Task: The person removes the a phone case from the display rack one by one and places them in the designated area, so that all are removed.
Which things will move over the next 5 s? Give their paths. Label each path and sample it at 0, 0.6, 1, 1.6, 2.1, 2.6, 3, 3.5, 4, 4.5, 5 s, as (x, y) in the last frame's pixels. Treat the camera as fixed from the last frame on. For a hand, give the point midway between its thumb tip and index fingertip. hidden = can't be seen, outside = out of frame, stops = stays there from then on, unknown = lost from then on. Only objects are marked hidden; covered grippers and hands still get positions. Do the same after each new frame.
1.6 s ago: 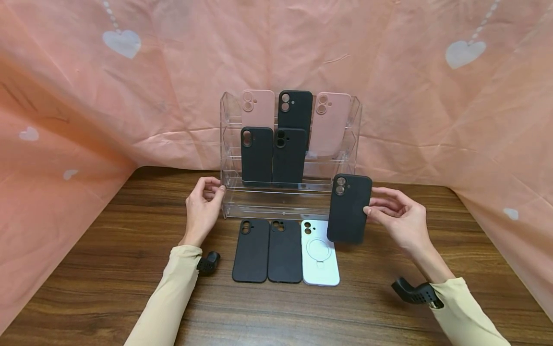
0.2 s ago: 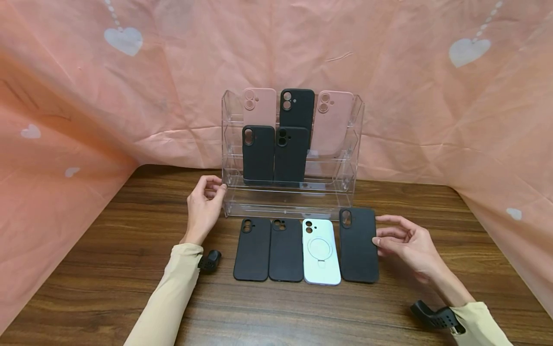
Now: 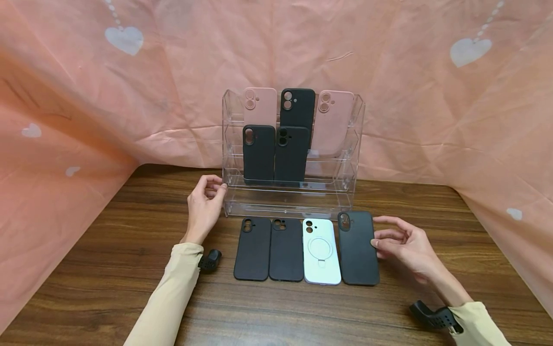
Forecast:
right hand: (376, 231) (371, 236) (370, 238) (369, 243) (370, 233) (377, 208) (377, 192) (371, 179) (357, 169) (344, 160) (331, 156)

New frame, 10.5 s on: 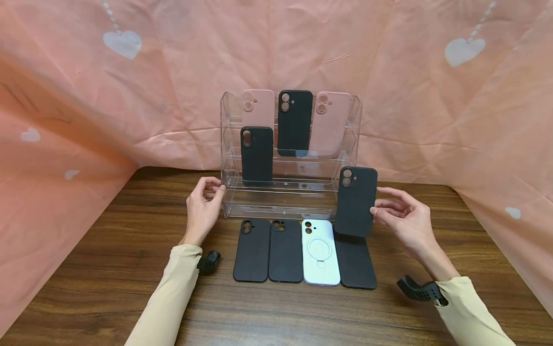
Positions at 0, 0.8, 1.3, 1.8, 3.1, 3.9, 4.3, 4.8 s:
black phone case: (356, 202) (377, 220) (385, 234) (392, 244) (388, 255) stops
right hand: (378, 199) (403, 218) (409, 230) (414, 238) (403, 250) (403, 253) (401, 244) (384, 215)

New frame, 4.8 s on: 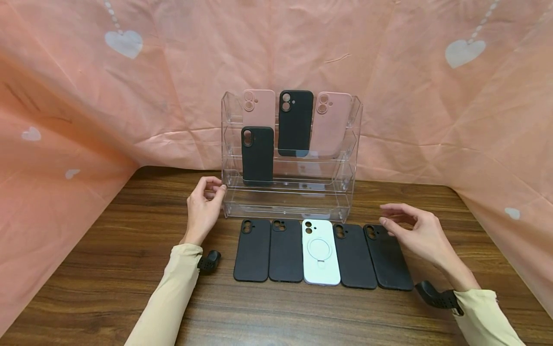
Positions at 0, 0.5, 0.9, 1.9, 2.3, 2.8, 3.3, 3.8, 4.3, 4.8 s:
black phone case: (257, 156) (257, 156) (257, 156) (257, 156) (257, 156) (256, 156) (258, 155) (264, 151) (276, 149) (290, 154)
right hand: (384, 215) (365, 196) (348, 188) (301, 164) (288, 160) (276, 158) (276, 156) (283, 154) (296, 151) (312, 157)

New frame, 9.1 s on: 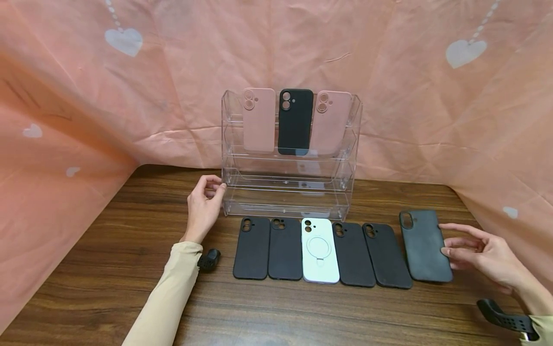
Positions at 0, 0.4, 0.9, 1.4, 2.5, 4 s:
black phone case: (425, 245) (423, 252) (422, 256) stops
left hand: (228, 183) (228, 184) (228, 183) (228, 184) (238, 147) (252, 113)
right hand: (448, 238) (441, 245) (436, 250) (435, 254) (387, 205) (356, 186)

